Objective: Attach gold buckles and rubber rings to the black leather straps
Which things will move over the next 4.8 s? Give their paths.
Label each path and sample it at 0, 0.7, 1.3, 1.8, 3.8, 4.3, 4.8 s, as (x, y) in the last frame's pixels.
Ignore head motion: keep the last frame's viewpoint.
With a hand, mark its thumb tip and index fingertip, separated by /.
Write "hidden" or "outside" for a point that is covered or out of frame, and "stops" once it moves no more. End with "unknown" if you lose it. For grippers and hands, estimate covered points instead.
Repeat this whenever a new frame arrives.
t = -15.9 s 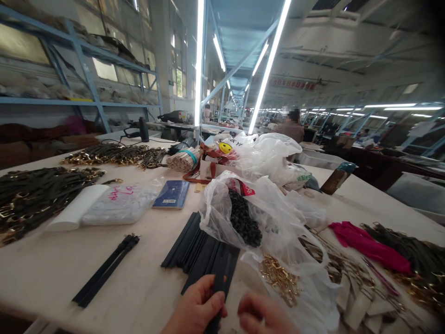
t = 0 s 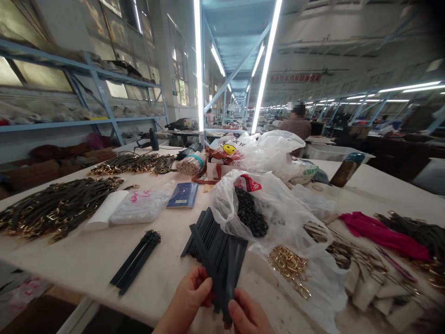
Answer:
black leather strap: (209, 266) (157, 287) (186, 290) (215, 303) hidden hidden (229, 292)
black leather strap: (230, 274) (229, 259) (221, 246) stops
small black rubber ring: hidden hidden hidden hidden hidden (255, 224) (244, 266)
left hand: (213, 278)/(209, 280) (183, 277)/(175, 289) (196, 280)/(194, 289) (221, 298)/(223, 307) unknown
right hand: (229, 300)/(224, 308) (226, 269)/(228, 282) (226, 282)/(226, 293) unknown

